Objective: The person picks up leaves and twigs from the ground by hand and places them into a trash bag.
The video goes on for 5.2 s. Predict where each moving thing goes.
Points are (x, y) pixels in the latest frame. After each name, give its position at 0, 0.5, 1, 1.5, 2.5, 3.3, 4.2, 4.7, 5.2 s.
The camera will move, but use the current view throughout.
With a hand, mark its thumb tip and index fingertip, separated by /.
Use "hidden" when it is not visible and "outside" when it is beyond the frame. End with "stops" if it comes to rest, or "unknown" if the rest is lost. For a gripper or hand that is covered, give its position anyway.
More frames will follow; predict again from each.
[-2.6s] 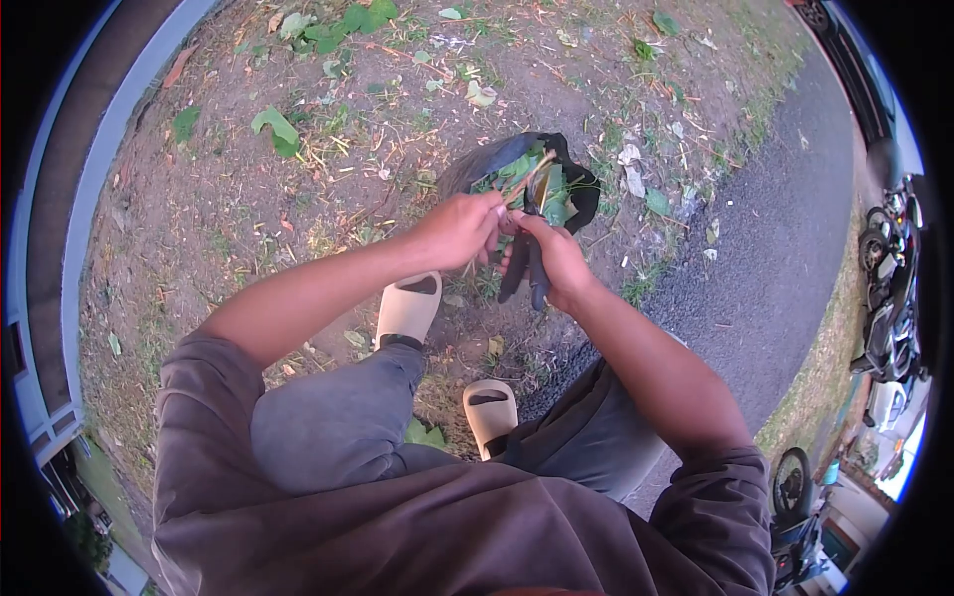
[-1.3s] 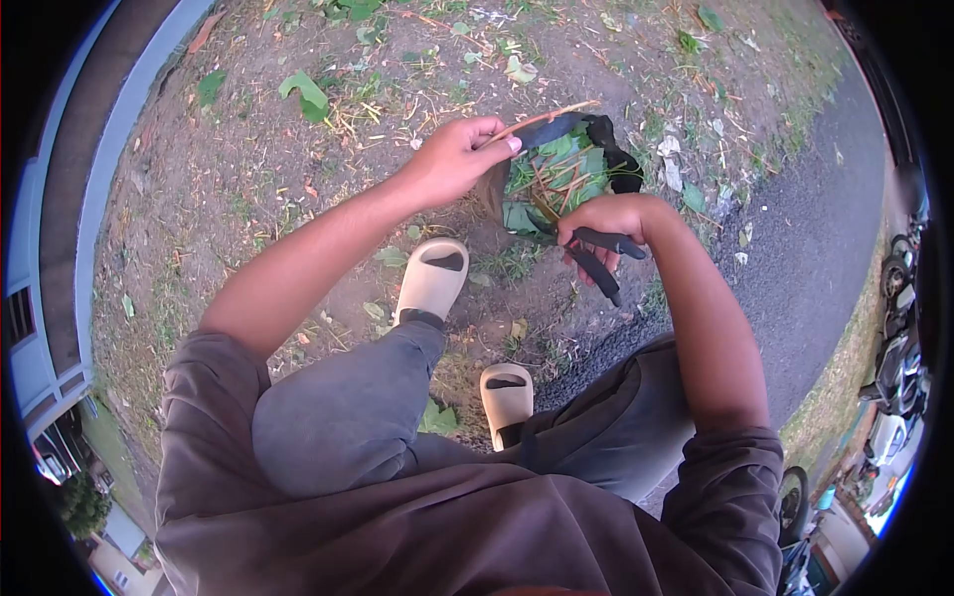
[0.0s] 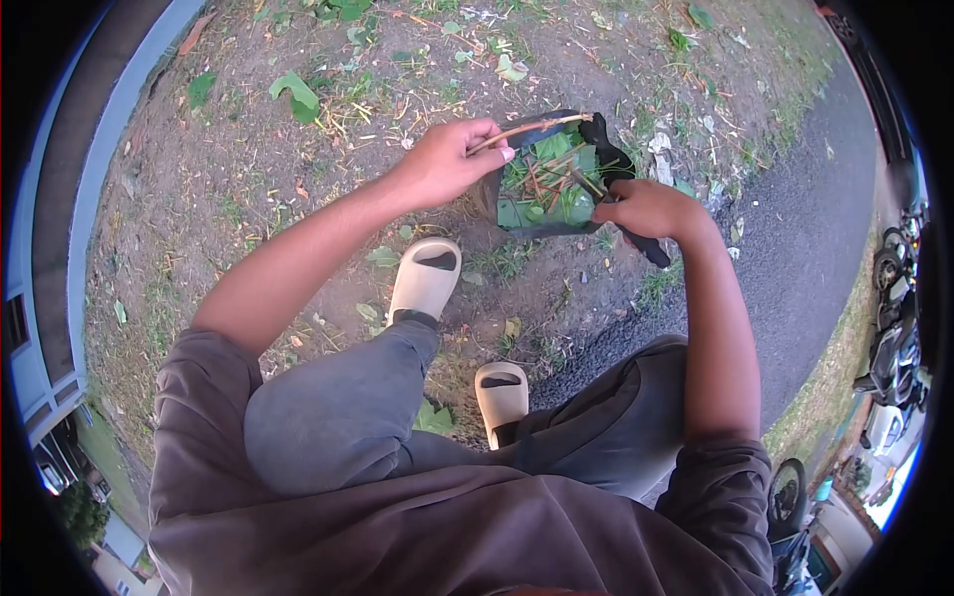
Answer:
black-handled pruning shears: (614, 209) (585, 240) (598, 215) (584, 196) (579, 206) (588, 189) (603, 203) (616, 179) (607, 189)
short brown twig: (529, 127) (546, 141) (565, 148) (564, 163) (541, 169) (550, 171) (544, 144) (553, 162) (542, 147)
left hand: (510, 154)/(495, 160) (516, 154)/(511, 158) (525, 162)/(527, 169) (540, 180)/(538, 193) (525, 174)/(526, 184) (528, 173)/(533, 183) (519, 149)/(526, 166) (528, 165)/(531, 180) (518, 155)/(521, 171)
right hand: (598, 210)/(613, 196) (583, 262)/(583, 257) (593, 235)/(596, 215) (567, 184)/(559, 197) (570, 213)/(563, 219) (578, 187)/(559, 192) (599, 222)/(581, 204) (626, 195)/(636, 174) (613, 213)/(630, 196)

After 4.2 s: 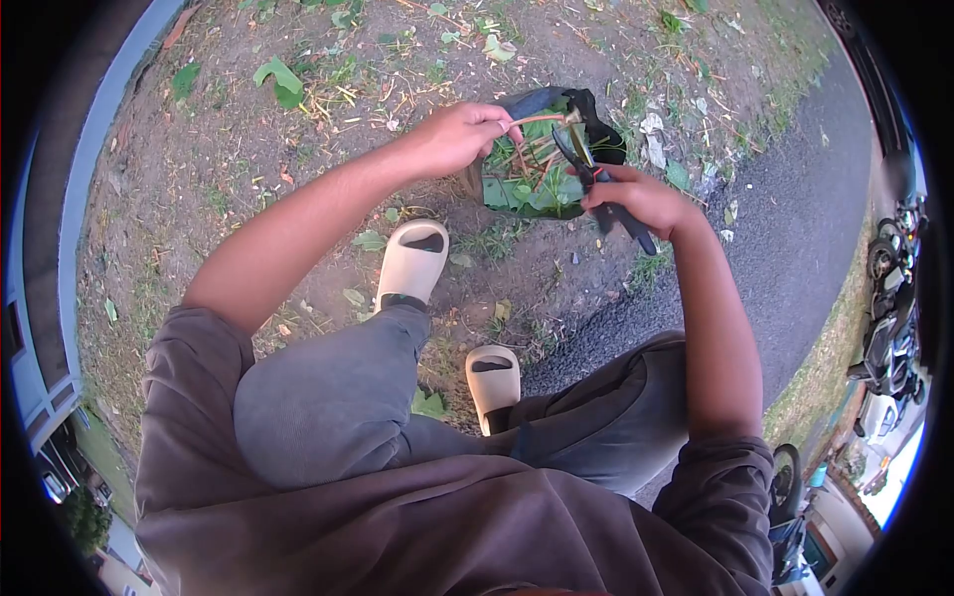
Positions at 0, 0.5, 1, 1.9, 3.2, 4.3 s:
black-handled pruning shears: (593, 180) (606, 155) (597, 166) (573, 195) (572, 194) (604, 172)
short brown twig: (531, 119) (540, 138) (529, 123) (535, 160) (536, 158) hidden
left hand: (505, 125)/(513, 142) (514, 141)/(518, 157) (504, 131)/(507, 148) (518, 165)/(513, 172) (526, 158)/(524, 160) (395, 104)/(388, 90)
right hand: (589, 199)/(571, 181) (618, 171)/(628, 150) (604, 191)/(621, 173) (555, 201)/(563, 211) (558, 202)/(561, 216) (593, 182)/(589, 192)

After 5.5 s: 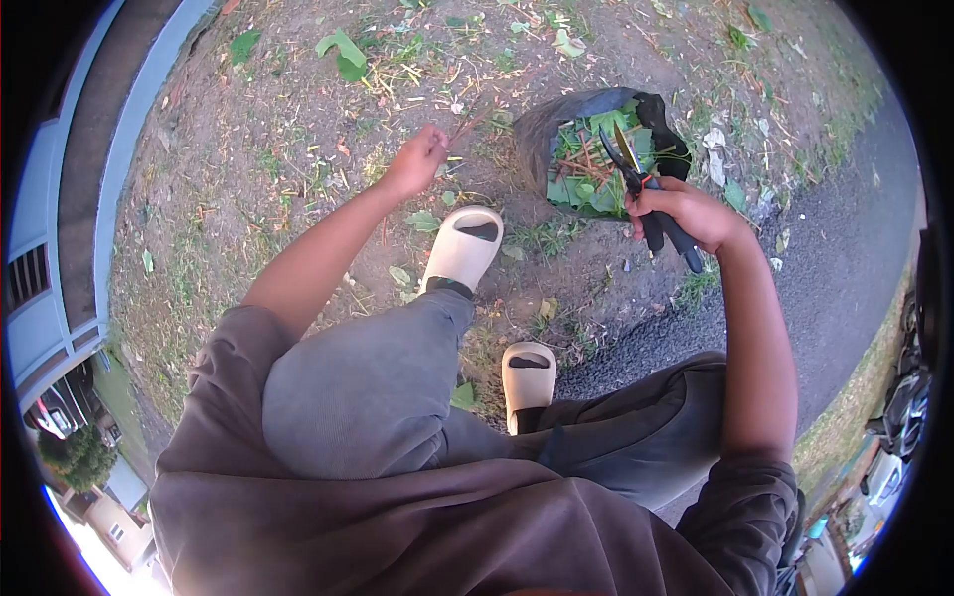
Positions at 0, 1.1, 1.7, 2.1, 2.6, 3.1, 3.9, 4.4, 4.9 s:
black-handled pruning shears: (641, 189) (645, 199) (643, 200) (630, 216) (642, 195) (637, 192) (644, 204) (630, 196) (622, 202)
long thin brown twig: (461, 124) (593, 152) (552, 150) (580, 129) (602, 158) (584, 156) (575, 123) (585, 160) (584, 168)
left hand: (446, 143)/(441, 145) (493, 140)/(509, 134) (484, 136)/(502, 131) (514, 130)/(534, 120) (545, 164)/(559, 150) (525, 160)/(539, 151) (529, 124)/(537, 120) (567, 166)/(581, 158) (568, 168)/(577, 157)
right hand: (635, 203)/(632, 213) (631, 207)/(630, 224) (630, 209)/(637, 225) (623, 227)/(618, 247) (629, 198)/(630, 214) (624, 194)/(623, 213) (637, 209)/(633, 231) (618, 201)/(621, 224) (608, 206)/(616, 231)

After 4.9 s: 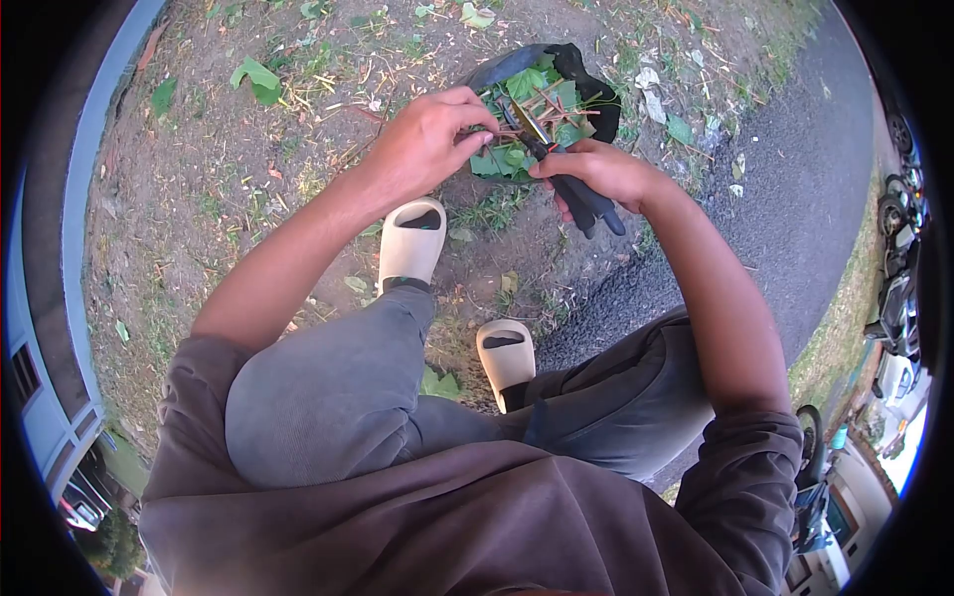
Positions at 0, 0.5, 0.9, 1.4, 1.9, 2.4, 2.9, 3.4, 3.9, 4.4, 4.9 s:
black-handled pruning shears: (550, 159) (545, 160) (562, 149) (553, 164) (565, 161) (560, 147) (569, 153) (563, 165) (535, 152) (536, 161) (542, 165)
long thin brown twig: (501, 134) (505, 130) (522, 115) (478, 145) (473, 120) (477, 137) (462, 114) (486, 93) (504, 119) (495, 135) (503, 139)
left hand: (484, 139)/(491, 125) (485, 139)/(498, 127) (476, 129)/(489, 111) (418, 155)/(427, 147) (412, 128)/(425, 119) (422, 140)/(435, 133) (409, 115)/(424, 109) (457, 93)/(465, 88) (488, 124)/(492, 119) (486, 146)/(487, 135) (486, 152)/(486, 146)
right hand: (535, 167)/(552, 191) (530, 165)/(540, 188) (548, 158)/(558, 170) (546, 182)/(559, 190) (557, 169)/(560, 190) (550, 148)/(551, 174) (564, 159)/(562, 181) (564, 176)/(552, 198) (526, 158)/(521, 183) (518, 167)/(532, 188) (523, 177)/(539, 192)

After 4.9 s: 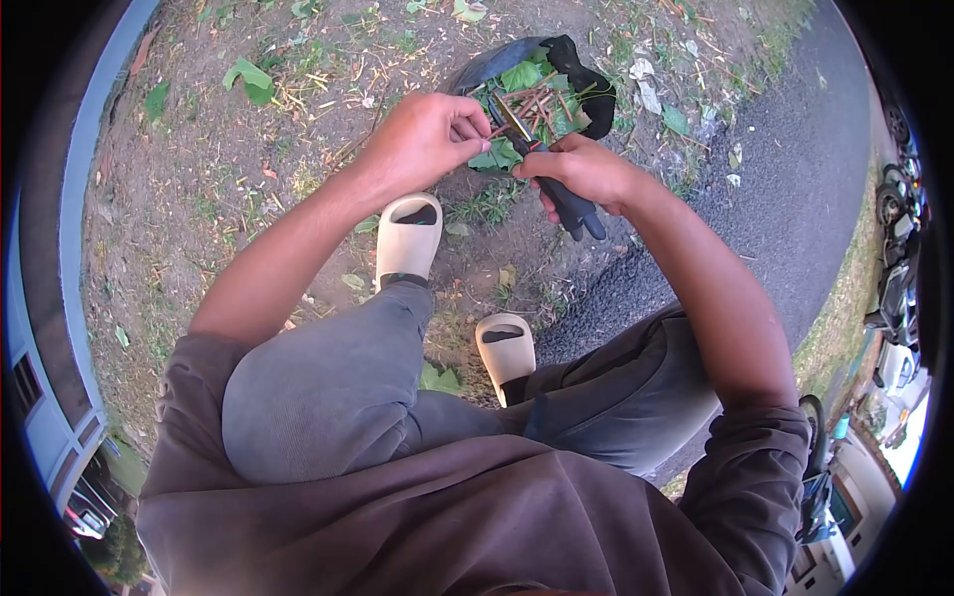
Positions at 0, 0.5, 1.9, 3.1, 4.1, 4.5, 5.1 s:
black-handled pruning shears: (537, 156) (539, 158) (526, 84) (364, 223) (607, 117) (578, 161) (577, 157)
long reddish-brown twig: hidden hidden (334, 167) hidden (469, 102) (460, 52) (501, 142)
left hand: (480, 145)/(479, 139) (479, 136)/(476, 130) (317, 196)/(314, 193) (248, 186)/(258, 162) (359, 183)/(373, 154) (354, 140)/(358, 109) (410, 188)/(425, 166)
right hand: (518, 169)/(534, 184) (521, 170)/(535, 188) (520, 53)/(490, 99) (359, 352)/(229, 121) (592, 140)/(597, 120) (570, 174)/(560, 177) (566, 168)/(571, 180)

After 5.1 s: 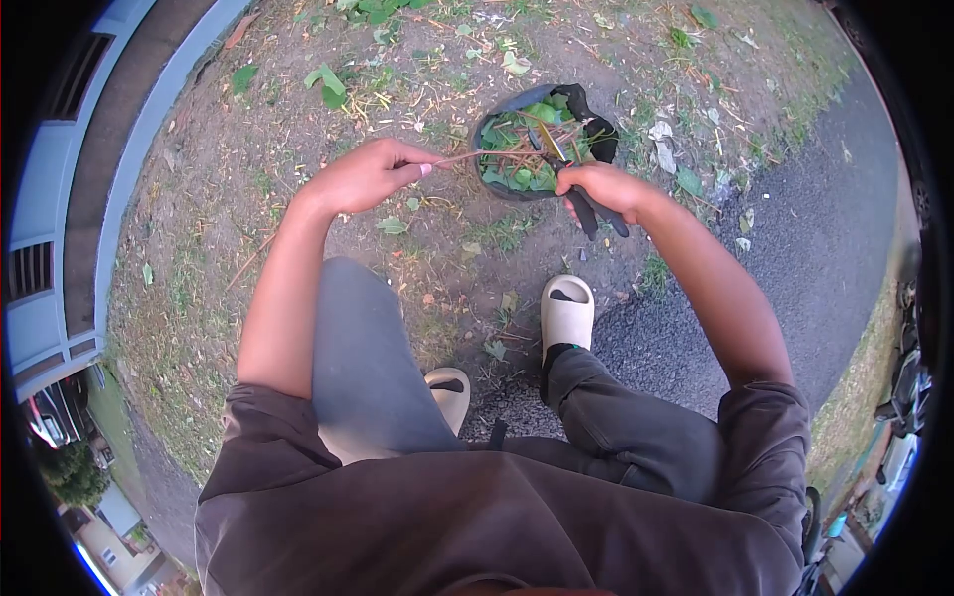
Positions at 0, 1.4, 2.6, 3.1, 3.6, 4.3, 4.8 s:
black-handled pruning shears: (569, 177) (577, 199) (574, 182) (570, 182) (527, 196) (546, 175) (557, 177)
long reddish-brown twig: (504, 152) (473, 138) (496, 169) (474, 159) (521, 165) (502, 154) (484, 156)
left hand: (427, 171)/(443, 162) (421, 169)/(434, 165) (437, 186)/(438, 192) (416, 180)/(424, 188) (460, 178)/(476, 171) (438, 175)/(453, 164) (420, 170)/(437, 157)
right hand: (558, 185)/(564, 197) (570, 206)/(569, 212) (559, 186)/(570, 196) (564, 190)/(564, 200) (513, 199)/(513, 215) (534, 176)/(528, 186) (546, 178)/(543, 192)

